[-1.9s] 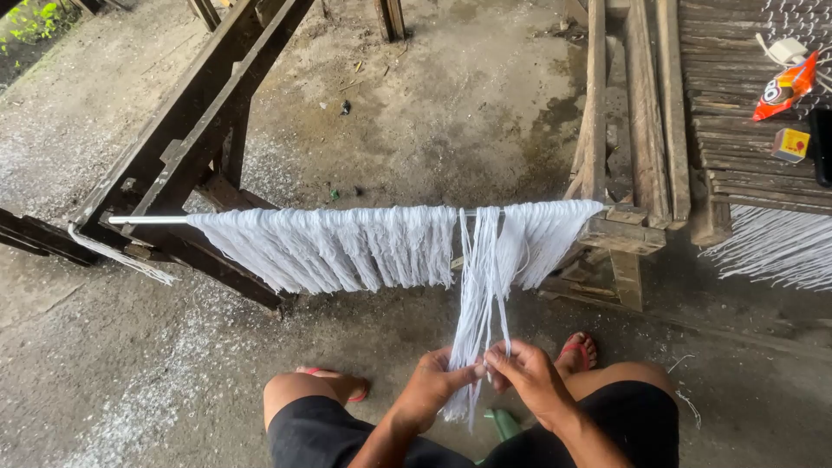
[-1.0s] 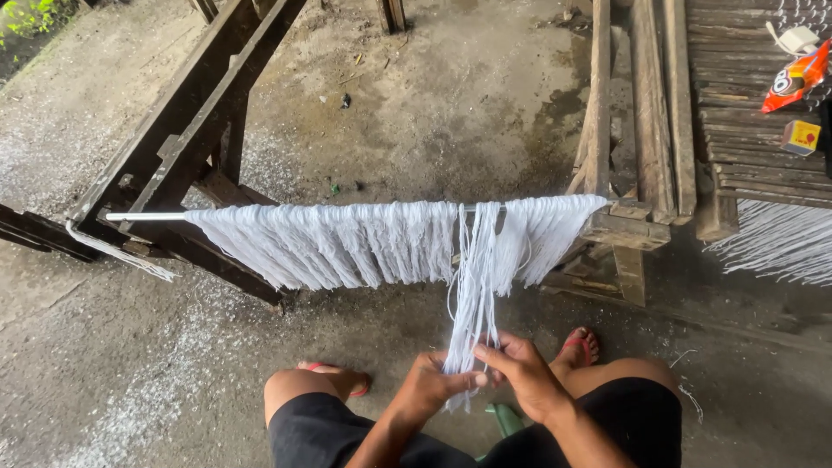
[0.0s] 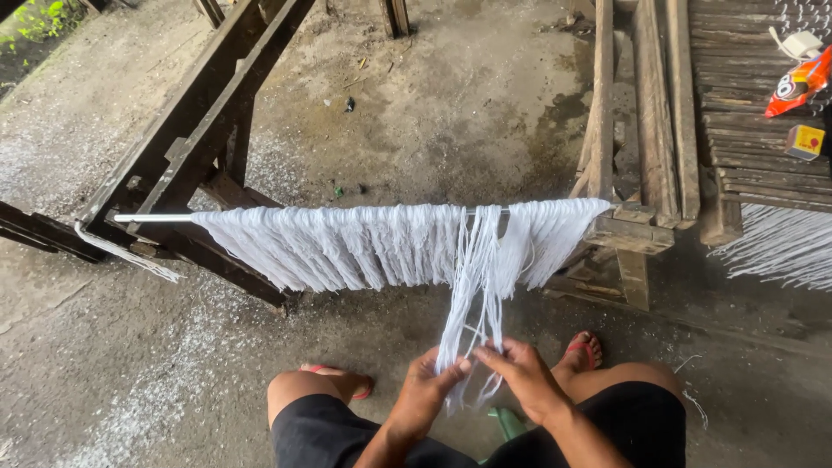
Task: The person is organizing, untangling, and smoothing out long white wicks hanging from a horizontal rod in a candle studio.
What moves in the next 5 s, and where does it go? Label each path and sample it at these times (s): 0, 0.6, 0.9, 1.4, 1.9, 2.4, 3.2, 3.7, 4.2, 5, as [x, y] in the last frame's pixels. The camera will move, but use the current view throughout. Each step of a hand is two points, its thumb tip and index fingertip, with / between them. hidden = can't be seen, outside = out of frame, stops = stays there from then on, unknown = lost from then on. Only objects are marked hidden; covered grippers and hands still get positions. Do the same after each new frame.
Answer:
bunch of long white wicks: [471, 299] [480, 297] [478, 289] [476, 300] [470, 299] [465, 301] [464, 298] [444, 297] [479, 296] [485, 295]
left hand: [468, 363]/[475, 358] [462, 337]/[467, 355] [434, 326]/[452, 336] [465, 350]/[466, 337] [459, 351]/[463, 337] [460, 355]/[462, 350] [456, 356]/[458, 347] [432, 350]/[435, 343] [444, 342]/[459, 349] [455, 353]/[457, 352]
right hand: [476, 351]/[474, 359] [483, 342]/[482, 340] [507, 346]/[494, 342] [477, 345]/[474, 342] [489, 337]/[476, 344] [488, 338]/[474, 341] [486, 334]/[470, 330] [537, 320]/[535, 322] [478, 343]/[478, 350] [472, 351]/[476, 352]

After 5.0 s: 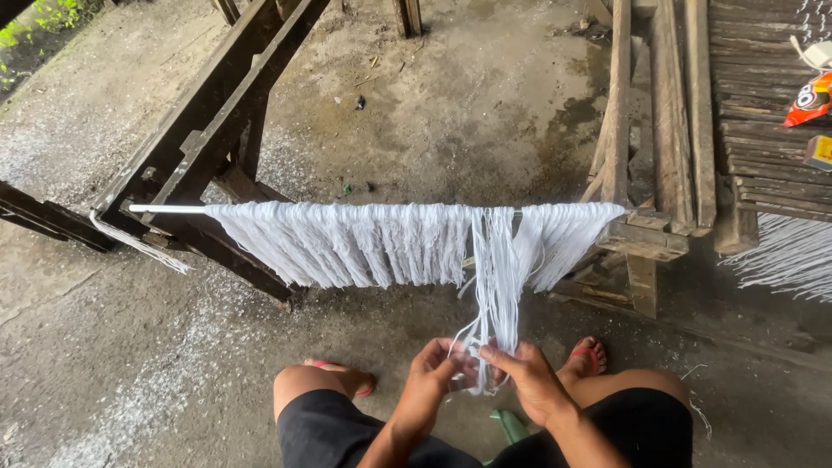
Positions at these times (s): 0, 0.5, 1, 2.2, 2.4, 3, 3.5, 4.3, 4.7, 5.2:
bunch of long white wicks: [495, 296] [502, 295] [522, 287] [501, 298] [510, 292] [496, 298] [498, 294] [494, 292] [499, 292] [496, 300]
left hand: [463, 353]/[465, 352] [450, 343]/[449, 346] [430, 342]/[441, 334] [479, 354]/[478, 359] [465, 351]/[463, 354] [470, 358]/[476, 374] [464, 369]/[476, 372] [476, 374]/[480, 377] [456, 353]/[457, 363] [486, 414]/[482, 427]
right hand: [480, 352]/[484, 353] [505, 348]/[507, 348] [532, 339]/[519, 334] [491, 346]/[492, 361] [529, 343]/[527, 341] [481, 354]/[484, 360] [489, 355]/[479, 348] [467, 347]/[478, 362] [488, 347]/[488, 352] [494, 358]/[481, 361]

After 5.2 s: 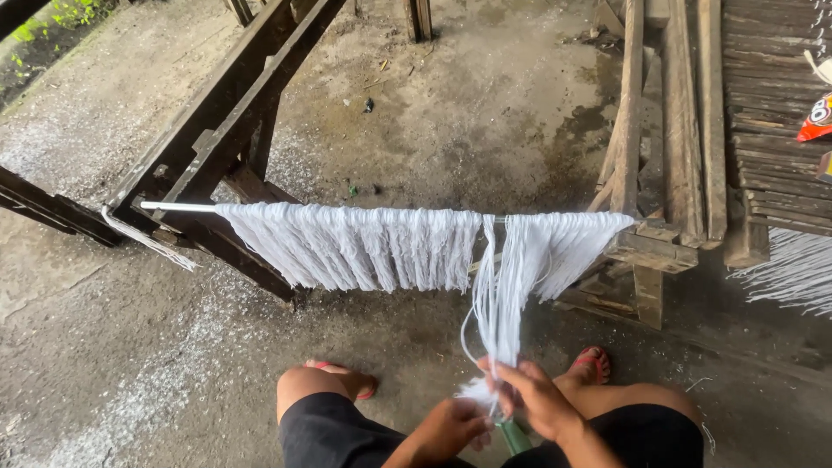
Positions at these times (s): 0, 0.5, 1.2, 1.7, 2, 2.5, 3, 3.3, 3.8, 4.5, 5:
bunch of long white wicks: [501, 306] [555, 272] [504, 252] [505, 252] [504, 256] [508, 289] [507, 302] [507, 310] [495, 297] [478, 293] [505, 292]
left hand: [489, 420]/[484, 434] [442, 285]/[440, 279] [453, 219]/[459, 213] [463, 218]/[461, 218] [489, 228]/[452, 220] [480, 263]/[473, 226] [475, 322]/[474, 321] [508, 341]/[508, 344] [483, 340]/[495, 340] [472, 339]/[481, 338] [519, 353]/[517, 359]
right hand: [498, 364]/[484, 366] [573, 352]/[593, 332] [527, 232]/[522, 233] [523, 232]/[520, 242] [503, 238]/[505, 250] [489, 354]/[483, 370] unknown

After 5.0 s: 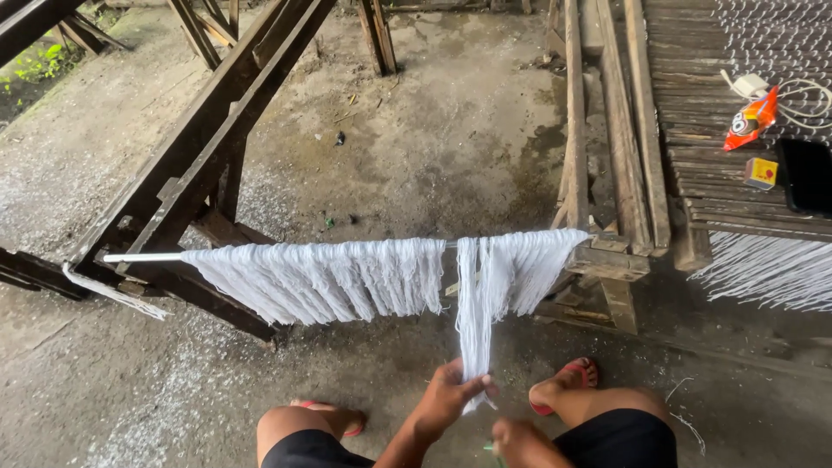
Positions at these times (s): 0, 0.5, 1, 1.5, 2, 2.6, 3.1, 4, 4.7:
bunch of long white wicks: [474, 319] [467, 329] [451, 325] [465, 331] [454, 325] [467, 328] [470, 330] [433, 321] [468, 318]
left hand: [492, 378]/[491, 385] [466, 371]/[475, 386] [446, 373]/[445, 380] [466, 383]/[467, 379] [440, 374]/[442, 385] [465, 385]/[471, 401] [471, 373]/[471, 381] [422, 366]/[428, 371] [431, 366]/[443, 374]
right hand: [494, 442]/[494, 437] [485, 370]/[484, 374] [516, 363]/[502, 363] [468, 379]/[464, 375] [512, 366]/[498, 372] [461, 376]/[468, 382] [473, 389]/[473, 393] [545, 350]/[542, 352] [497, 367]/[480, 375]

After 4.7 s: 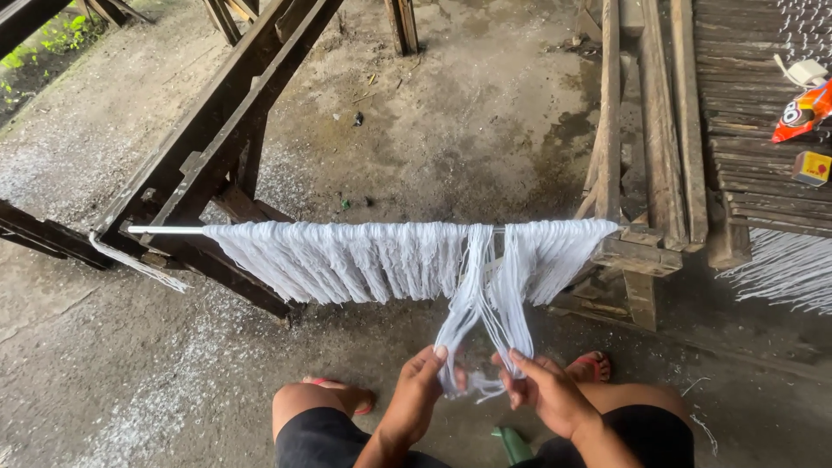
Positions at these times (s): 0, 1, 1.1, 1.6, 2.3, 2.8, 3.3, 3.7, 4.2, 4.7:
bunch of long white wicks: [486, 306] [483, 307] [483, 308] [479, 311] [492, 308] [490, 312] [494, 321] [453, 315] [464, 318] [440, 299]
left hand: [448, 352]/[459, 360] [458, 370]/[455, 367] [453, 367]/[453, 361] [459, 382]/[465, 394] [429, 351]/[446, 354] [439, 369]/[436, 378] [474, 358]/[471, 368] [440, 367]/[437, 376] [443, 365]/[444, 375] [408, 367]/[410, 370]
right hand: [513, 356]/[496, 362] [513, 364]/[505, 372] [513, 362]/[496, 366] [501, 362]/[503, 367] [503, 368]/[491, 380] [497, 373]/[493, 389] [499, 399]/[496, 423] [526, 397]/[546, 384] [467, 363]/[466, 366] [547, 340]/[540, 348]

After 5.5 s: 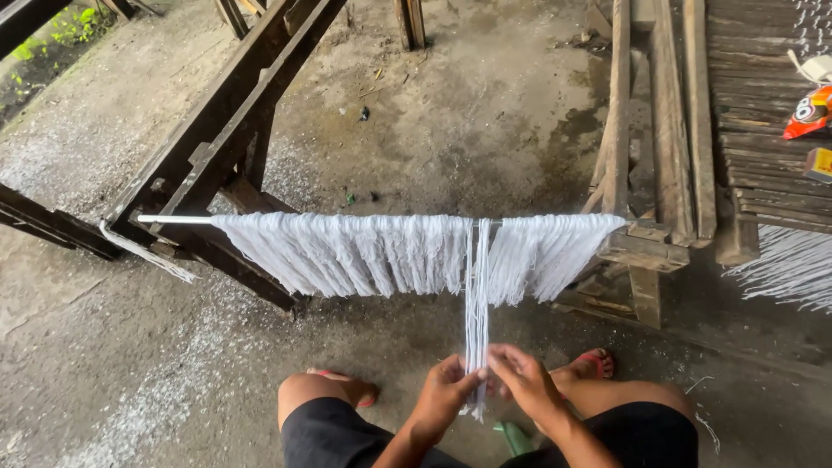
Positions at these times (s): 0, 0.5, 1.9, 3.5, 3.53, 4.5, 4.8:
bunch of long white wicks: [477, 312] [466, 307] [485, 308] [480, 256] [480, 257] [493, 292] [490, 307]
left hand: [486, 369]/[481, 378] [463, 378]/[468, 398] [491, 413]/[497, 423] [464, 234]/[437, 217] [471, 236]/[436, 218] [493, 334]/[494, 351] [493, 351]/[491, 353]
right hand: [491, 356]/[483, 359] [518, 346]/[511, 352] [489, 380]/[475, 377] [492, 243]/[483, 242] [488, 243]/[478, 240] unknown

